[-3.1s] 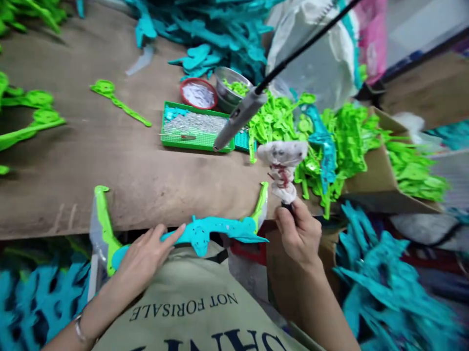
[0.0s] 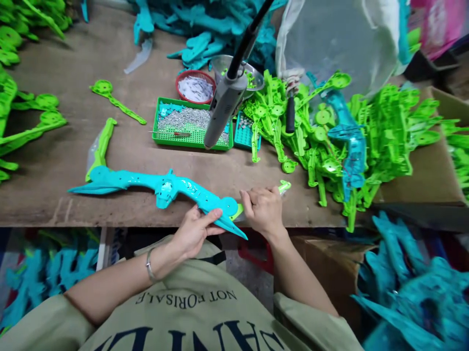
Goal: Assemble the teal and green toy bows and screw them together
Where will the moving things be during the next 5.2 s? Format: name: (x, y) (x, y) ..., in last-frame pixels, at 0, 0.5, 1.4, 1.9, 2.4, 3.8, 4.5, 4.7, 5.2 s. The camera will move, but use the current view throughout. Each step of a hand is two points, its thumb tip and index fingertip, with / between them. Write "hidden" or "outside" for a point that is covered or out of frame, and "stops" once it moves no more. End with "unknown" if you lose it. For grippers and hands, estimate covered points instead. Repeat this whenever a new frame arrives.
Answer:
assembled teal toy bow with green tips: (167, 187) (186, 187) (163, 191) (168, 197) (186, 196) (48, 295) hidden hidden hidden
teal bow half shell: (349, 135) (349, 135) (349, 135) (349, 135) (349, 135) (349, 135) (349, 135) (349, 135) (365, 123)
left hand: (223, 207)/(218, 205) (225, 211)/(221, 206) (113, 191)/(122, 189) (117, 195)/(120, 193) (118, 194)/(140, 199) (65, 307)/(37, 302) (82, 266)/(77, 257) (118, 246)/(112, 245) (153, 203)/(145, 188)
right hand: (241, 191)/(243, 206) (246, 179)/(249, 188) (105, 184)/(99, 163) (71, 198)/(81, 188) (212, 177)/(208, 168) (145, 221)/(118, 220) (151, 211)/(143, 212) (167, 216)/(161, 215) (356, 147)/(364, 134)

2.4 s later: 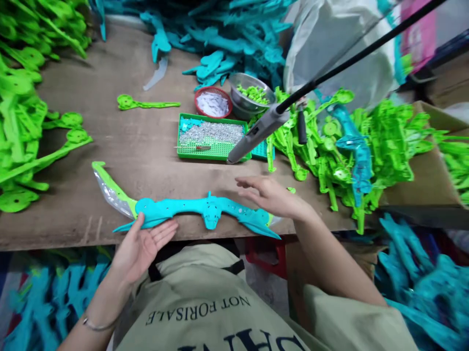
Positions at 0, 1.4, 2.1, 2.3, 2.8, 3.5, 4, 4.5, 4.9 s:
assembled teal toy bow with green tips: (211, 210) (70, 320) hidden hidden hidden hidden hidden hidden hidden
teal bow half shell: (354, 142) (354, 142) (354, 142) (354, 142) (382, 139) (372, 143) (408, 120) (437, 138) (374, 192)
thin wire harness with LEDs and switch: hidden hidden hidden hidden hidden hidden hidden (423, 134) (305, 209)
left hand: (147, 212)/(167, 215) (89, 332)/(58, 329) (101, 285)/(94, 277) (140, 263)/(136, 263) (180, 219)/(176, 205) (183, 214)/(179, 200) (183, 213)/(181, 203) (184, 214)/(181, 202) (225, 225)/(224, 211)
right hand: (240, 193)/(232, 183) (179, 239)/(158, 240) (181, 227)/(174, 229) (195, 231)/(190, 231) (366, 160)/(372, 148) (362, 158)/(378, 152) (415, 135)/(424, 138) (397, 167)/(407, 172) (307, 200)/(313, 202)

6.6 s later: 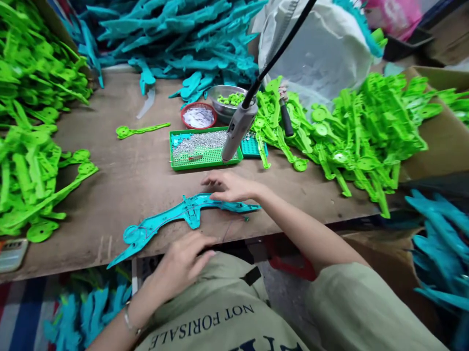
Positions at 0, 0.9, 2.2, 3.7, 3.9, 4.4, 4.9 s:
left hand: (211, 252)/(217, 243) (192, 225)/(187, 199) (198, 217)/(192, 192) (195, 216)/(188, 192) stops
right hand: (212, 196)/(201, 187) (262, 142)/(253, 139) (226, 193)/(221, 193) (235, 167)/(230, 169) (252, 138)/(244, 135) (237, 163)/(235, 162) (216, 190)/(214, 193)

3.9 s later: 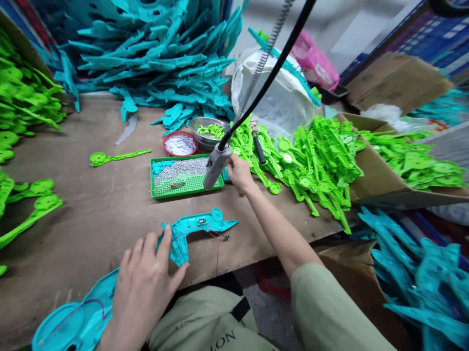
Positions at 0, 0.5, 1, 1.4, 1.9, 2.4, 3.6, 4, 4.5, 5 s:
teal bow half shell: (177, 240) (175, 238) (174, 239) (172, 237) (165, 232) stops
thin wire harness with LEDs and switch: (218, 240) (218, 240) (218, 240) (215, 238) (210, 236) (210, 244) (189, 251) (190, 247) stops
left hand: (175, 253)/(169, 228) (176, 255)/(167, 228) (174, 255)/(166, 228) (172, 251)/(167, 224) (166, 247)/(162, 223) (177, 255)/(171, 240) (204, 245)/(199, 243) (192, 272)/(201, 267) (186, 265)/(189, 241) (201, 244)/(190, 230)
right hand: (231, 165)/(223, 162) (218, 191)/(216, 189) (198, 220)/(196, 222) (197, 224)/(191, 227) (225, 226)/(217, 226) (217, 244)/(218, 244) (201, 247)/(203, 244) (206, 226)/(209, 225) (205, 238)/(210, 229) (200, 246)/(208, 234)

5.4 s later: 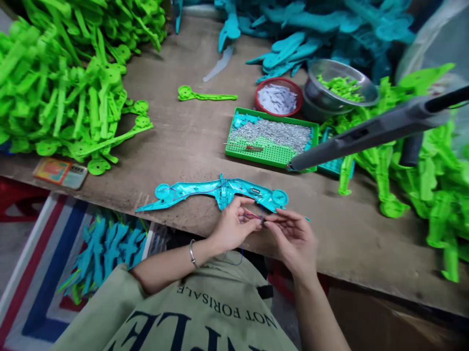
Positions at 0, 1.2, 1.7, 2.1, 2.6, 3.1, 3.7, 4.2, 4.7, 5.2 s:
thin wire harness with LEDs and switch: (261, 220) (227, 209) (225, 205) (222, 201) (222, 207) (221, 217) (242, 207) (241, 211) (250, 218) (250, 218)
left hand: (264, 222)/(256, 203) (172, 193)/(170, 196) unknown
right hand: (267, 221)/(275, 211) (250, 194)/(243, 179) (253, 231)/(235, 213) (299, 234)/(285, 240) (225, 249)/(210, 208) (218, 221)/(215, 194) (244, 198)/(241, 194) (235, 198)/(234, 202) (248, 189)/(244, 195) (244, 191)/(241, 197)

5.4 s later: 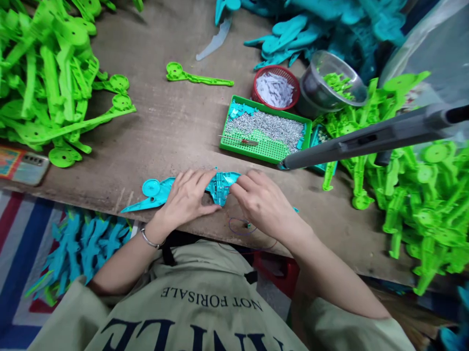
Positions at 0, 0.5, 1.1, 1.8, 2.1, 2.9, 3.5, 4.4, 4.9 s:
thin wire harness with LEDs and switch: (245, 220) (246, 216) (238, 213) (238, 211) (235, 212) (234, 204) (243, 211) (230, 222) (233, 222)
left hand: (216, 202)/(217, 172) (215, 201)/(217, 169) (219, 201)/(215, 179) (212, 185)/(212, 189) (199, 186)/(201, 192) (198, 190)/(203, 194) (189, 199)/(196, 201) (188, 197)/(194, 201) (179, 199)/(186, 199)
right hand: (237, 191)/(233, 197) (237, 186)/(233, 191) (229, 187)/(229, 190) (228, 187)/(225, 187) (229, 185)/(224, 187) (226, 193)/(223, 195) (239, 196)/(234, 187) (226, 195)/(226, 184) (239, 191)/(231, 184)

